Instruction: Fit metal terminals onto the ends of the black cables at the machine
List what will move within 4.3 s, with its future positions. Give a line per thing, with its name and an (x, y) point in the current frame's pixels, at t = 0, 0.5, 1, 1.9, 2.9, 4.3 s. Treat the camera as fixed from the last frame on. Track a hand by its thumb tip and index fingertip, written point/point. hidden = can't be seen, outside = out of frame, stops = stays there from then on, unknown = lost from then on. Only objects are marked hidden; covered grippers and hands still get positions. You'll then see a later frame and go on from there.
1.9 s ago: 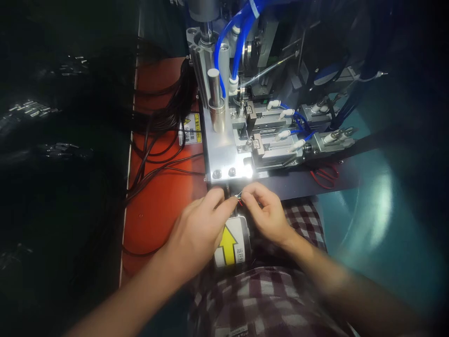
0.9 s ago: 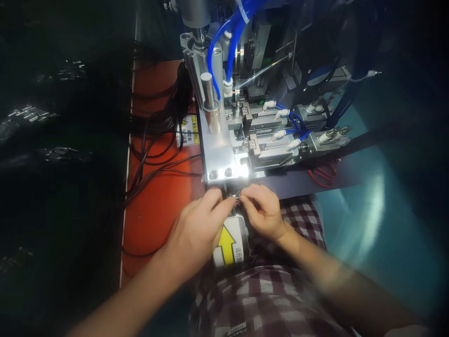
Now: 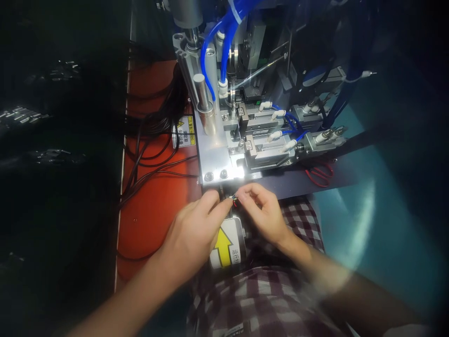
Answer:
right hand: (239, 195)/(238, 201) (237, 197)/(239, 203) (238, 196)/(238, 202) (238, 196)/(245, 209) (240, 198)/(240, 201) (238, 193)/(242, 204)

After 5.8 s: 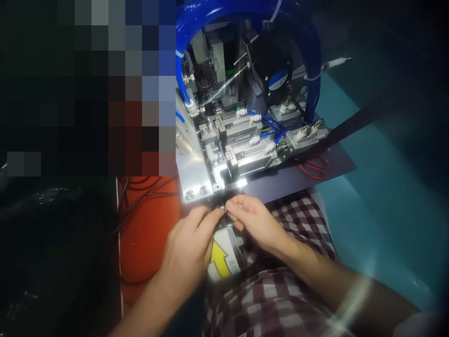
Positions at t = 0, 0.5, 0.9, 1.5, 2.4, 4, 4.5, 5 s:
black cable with stripped wire ends: (128, 282) (120, 293) (113, 277) (111, 291) (110, 290) hidden hidden hidden
left hand: (209, 223)/(221, 213) (202, 231)/(213, 218) (182, 231)/(192, 224) (169, 256)/(186, 223) (168, 256)/(174, 227) unknown
right hand: (226, 199)/(235, 214) (225, 204)/(232, 215) (224, 205)/(232, 215) (225, 207)/(234, 218) (224, 209)/(235, 219) (292, 267)/(303, 268) (284, 263)/(294, 259) unknown

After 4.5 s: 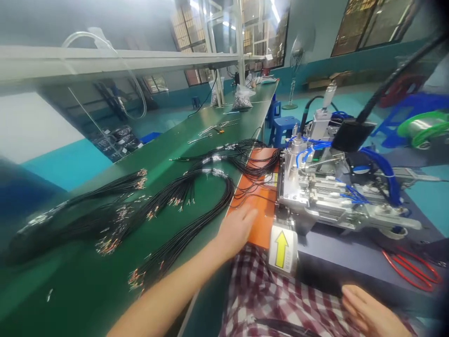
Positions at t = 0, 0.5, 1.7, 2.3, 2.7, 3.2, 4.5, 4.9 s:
black cable with stripped wire ends: hidden (220, 208) (237, 213) (244, 210) (251, 205) (250, 209) stops
left hand: (246, 219)/(252, 212) (208, 223)/(208, 224) (205, 230)/(215, 233) (284, 228)/(287, 235) (304, 232)/(306, 232) (305, 228)/(303, 238) (302, 227)/(299, 227) (302, 229)/(297, 229)

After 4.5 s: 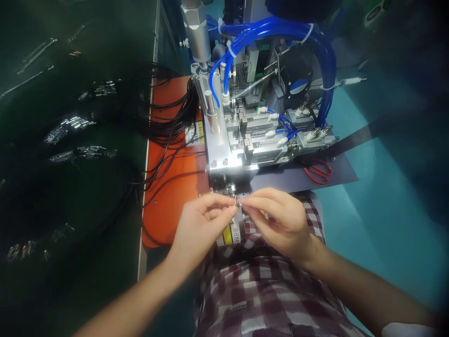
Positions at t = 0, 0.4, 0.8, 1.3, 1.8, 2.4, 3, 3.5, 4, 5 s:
black cable with stripped wire ends: (147, 235) (149, 234) (149, 237) (147, 236) (151, 225) (152, 227) (153, 225) (150, 230) stops
left hand: (241, 208)/(238, 207) (241, 211)/(236, 209) (234, 201)/(236, 210) (237, 203)/(235, 217) (235, 201)/(236, 206) (233, 199)/(232, 213) (234, 199)/(232, 212) (238, 205)/(236, 207) (235, 201)/(232, 210) (228, 198)/(226, 208)
right hand: (250, 209)/(240, 206) (248, 201)/(243, 196) (248, 201)/(242, 198) (240, 201)/(243, 208) (237, 209)/(238, 218) (245, 198)/(237, 190) (243, 197)/(238, 193) (236, 209)/(239, 217) (238, 204)/(239, 207) (231, 199)/(233, 204)

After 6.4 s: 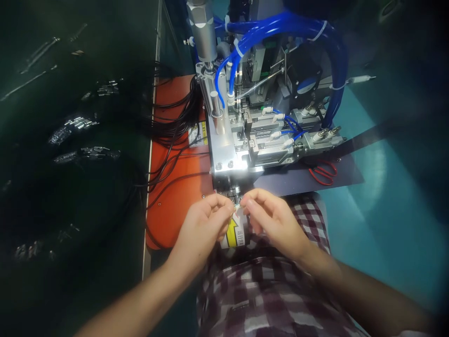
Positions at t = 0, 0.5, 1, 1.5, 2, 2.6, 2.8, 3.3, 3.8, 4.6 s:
black cable with stripped wire ends: (152, 238) (151, 236) (152, 237) (156, 235) (157, 233) stops
left hand: (234, 208)/(232, 218) (236, 208)/(232, 220) (243, 208)/(239, 208) (226, 198)/(235, 194) (224, 197)/(236, 190) (223, 197)/(236, 191) (224, 197)/(236, 191) stops
right hand: (242, 203)/(243, 213) (238, 210)/(244, 215) (245, 201)/(251, 210) (241, 185)/(245, 193) (240, 185)/(243, 193) (241, 186)/(244, 191) (241, 187)/(244, 192) (244, 189)/(245, 193) (240, 189)/(242, 200) (244, 189)/(246, 195)

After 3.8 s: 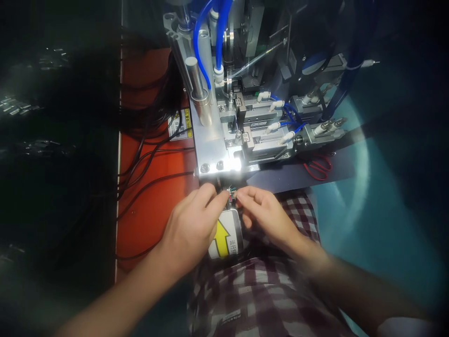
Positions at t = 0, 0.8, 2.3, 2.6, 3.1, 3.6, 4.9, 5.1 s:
right hand: (232, 193)/(235, 204) (237, 192)/(239, 199) (235, 190)/(239, 196) (236, 187)/(239, 195) (236, 189)/(235, 193) (233, 186)/(234, 190) (234, 187)/(238, 197) (234, 186)/(239, 197)

